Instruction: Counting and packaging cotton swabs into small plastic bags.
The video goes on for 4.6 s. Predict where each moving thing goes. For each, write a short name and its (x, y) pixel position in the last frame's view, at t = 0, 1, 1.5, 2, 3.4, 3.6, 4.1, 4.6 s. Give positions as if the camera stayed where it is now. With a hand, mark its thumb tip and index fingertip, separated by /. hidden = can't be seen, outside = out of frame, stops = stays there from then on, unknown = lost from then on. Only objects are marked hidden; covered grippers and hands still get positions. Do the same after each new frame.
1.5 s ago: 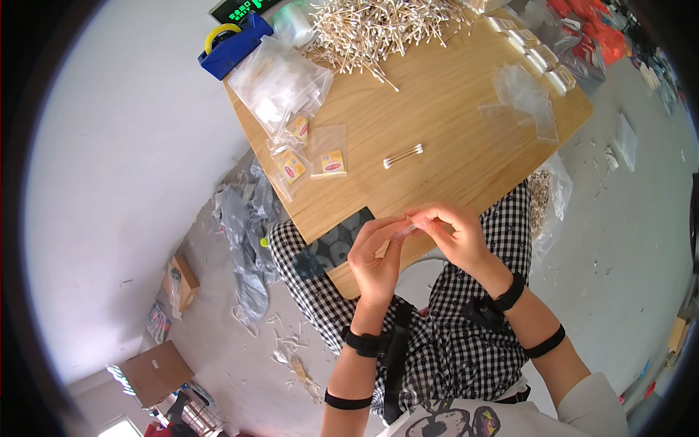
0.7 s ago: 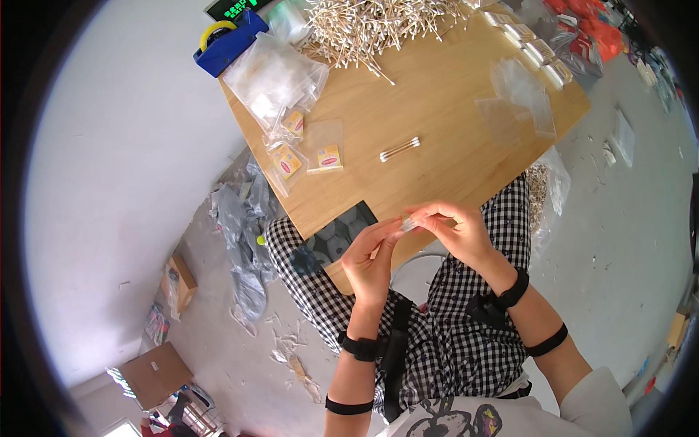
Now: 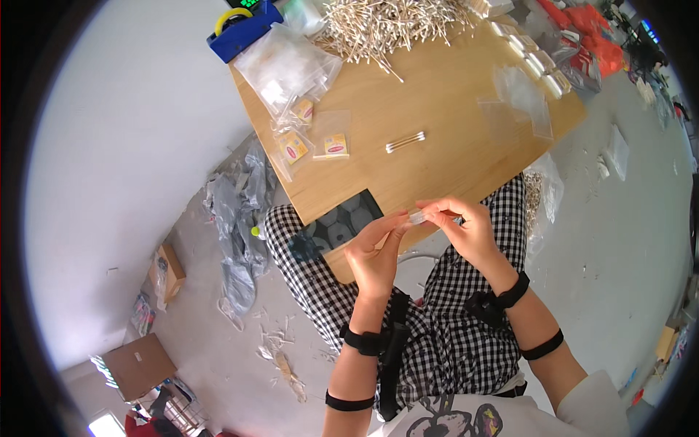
clear bag of cotton swabs with yellow label: (412, 221) (412, 216) (415, 217) (408, 215) (415, 248) (433, 271) (461, 276) (452, 291)
left hand: (403, 220)/(401, 214) (397, 219)/(402, 211) (411, 222)/(408, 210) (405, 216)/(405, 208) (426, 260)/(405, 233) (442, 285)/(426, 260) (467, 335)/(431, 265) (465, 323)/(436, 266)
right hand: (428, 210)/(426, 209) (427, 207)/(417, 197) (424, 215)/(417, 206) (423, 204)/(416, 201) (446, 234)/(440, 232) (457, 242)/(460, 246) (474, 223)/(465, 241) (449, 240)/(442, 265)

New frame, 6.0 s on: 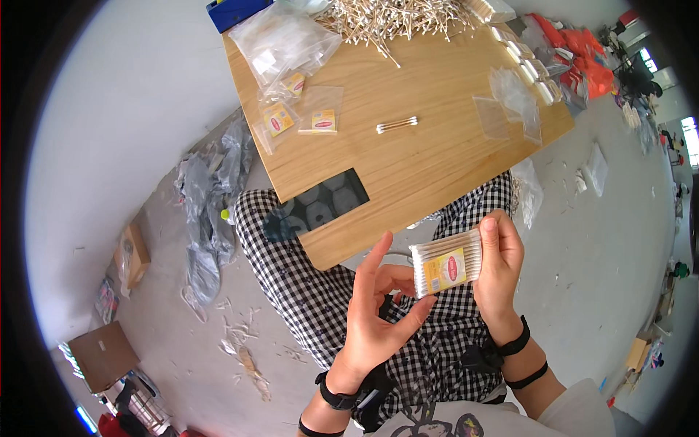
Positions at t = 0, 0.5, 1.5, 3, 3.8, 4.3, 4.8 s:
clear bag of cotton swabs with yellow label: (447, 263) (445, 256) (428, 269) (412, 282) (415, 275) (410, 274) (417, 282)
left hand: (428, 301)/(384, 233) (428, 293)/(389, 231) (401, 280)/(395, 254) (400, 300)/(403, 280) (394, 287)/(395, 271) (380, 286)/(374, 281) (379, 288)/(370, 286)
right hand: (487, 215)/(479, 239) (478, 208)/(476, 236) (434, 279)/(431, 257) (424, 291)/(425, 265) (428, 283)/(431, 262) (437, 290)/(454, 238) (434, 293)/(437, 267)

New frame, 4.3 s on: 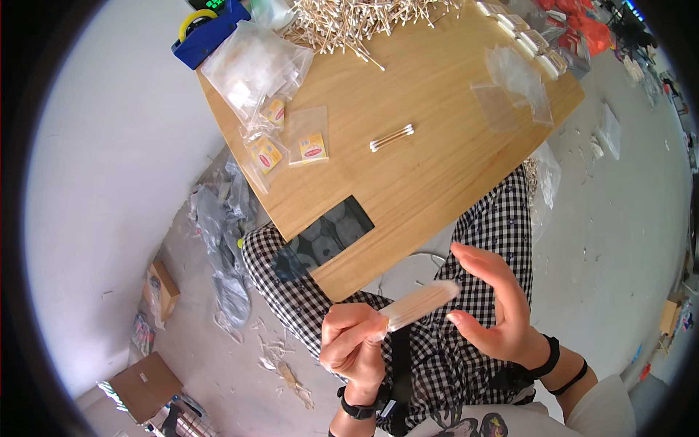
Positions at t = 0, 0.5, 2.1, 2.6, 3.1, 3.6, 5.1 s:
clear bag of cotton swabs with yellow label: (418, 305) (426, 313) (441, 303) (448, 312) (451, 321) (448, 333) (440, 346)
left hand: (389, 321)/(382, 316) (388, 322)/(379, 320) (439, 321)/(410, 292) (438, 328)/(416, 294) (435, 329)/(449, 316) (429, 331)/(429, 329) (430, 343)/(430, 335)
right hand: (447, 321)/(459, 269) (444, 322)/(444, 299) (477, 271)/(474, 279) (481, 277)/(481, 285) (461, 302)/(472, 301) (438, 320)/(454, 314) (431, 330)/(448, 322)

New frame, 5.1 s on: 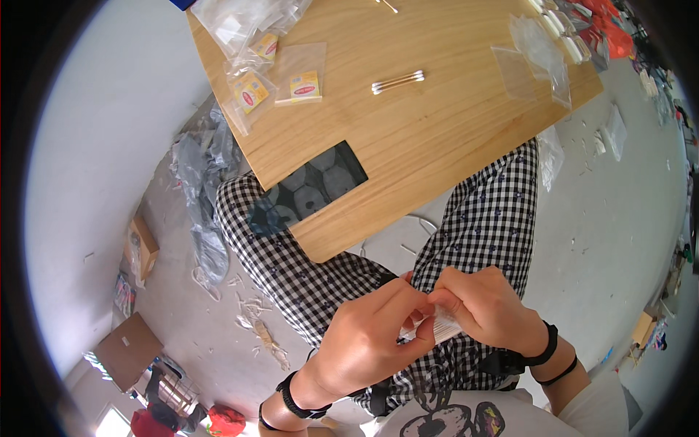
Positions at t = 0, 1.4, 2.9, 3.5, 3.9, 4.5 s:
clear bag of cotton swabs with yellow label: (433, 326) (441, 321) (447, 317) (450, 321) stops
left hand: (421, 321)/(423, 312) (428, 338)/(430, 324) (439, 331)/(434, 322) (441, 333)/(438, 325) (443, 340)/(442, 329) (439, 342)/(442, 332)
right hand: (423, 306)/(443, 299) (463, 295)/(470, 300) (464, 305)/(476, 303) (453, 323)/(468, 309) (463, 316)/(474, 309) (478, 319)/(483, 310)

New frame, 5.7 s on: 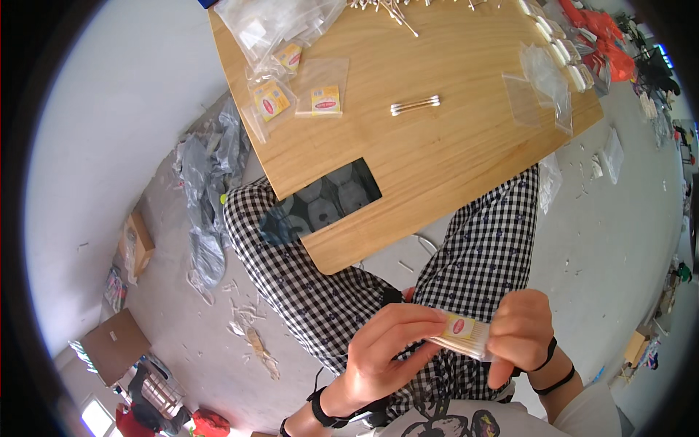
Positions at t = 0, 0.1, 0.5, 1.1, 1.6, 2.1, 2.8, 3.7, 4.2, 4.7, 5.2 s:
clear bag of cotton swabs with yellow label: (459, 333) (454, 321) (450, 221) (442, 200) (439, 201) (434, 202) (438, 206) (434, 218) (454, 289) (435, 316) (444, 325)
left hand: (441, 343)/(438, 328) (429, 334)/(425, 312) (420, 252)/(416, 219) (425, 201)/(424, 191) (421, 213)/(423, 194) (431, 212)/(431, 196) (430, 205)/(433, 195) (430, 233)/(432, 222) (423, 284)/(418, 264) (391, 302)/(388, 293) (402, 306)/(400, 305)
right hand: (475, 391)/(487, 345) (470, 370)/(482, 316) (473, 243)/(476, 235) (454, 201)/(452, 193) (460, 202)/(456, 195) (457, 198)/(453, 194) (455, 198)/(456, 193) (455, 224)/(455, 219) (465, 301)/(469, 279) (438, 339)/(444, 308) (454, 331)/(455, 324)

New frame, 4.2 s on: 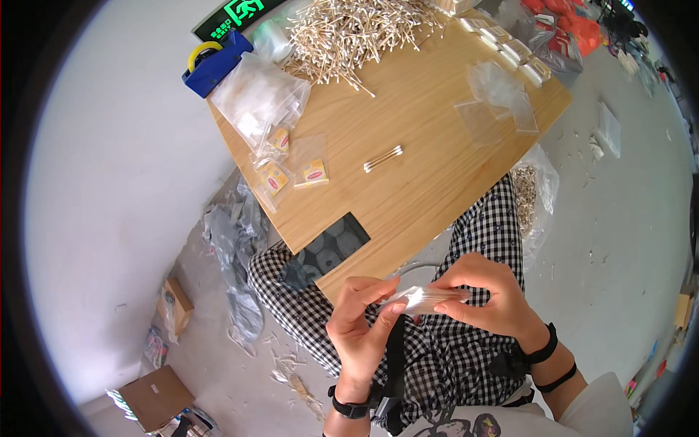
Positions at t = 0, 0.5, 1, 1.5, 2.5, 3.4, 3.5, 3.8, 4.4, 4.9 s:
clear bag of cotton swabs with yellow label: (426, 299) (410, 322) (417, 328) (418, 331) (435, 326) (416, 299) (416, 299) (407, 297) (421, 252) (427, 220)
left hand: (399, 299)/(391, 283) (374, 316)/(371, 309) (384, 318)/(381, 317) (387, 316)/(389, 307) (418, 321)/(423, 307) (395, 332)/(406, 312) (393, 331)/(404, 313) (398, 330)/(403, 315) (407, 261)/(405, 257) (423, 234)/(408, 214)
right hand: (439, 308)/(439, 289) (416, 341)/(412, 313) (431, 334)/(416, 323) (432, 340)/(420, 326) (422, 341)/(426, 315) (435, 331)/(443, 257) (437, 326)/(445, 257) (430, 332)/(442, 264) (431, 266)/(416, 236) (439, 218)/(436, 212)

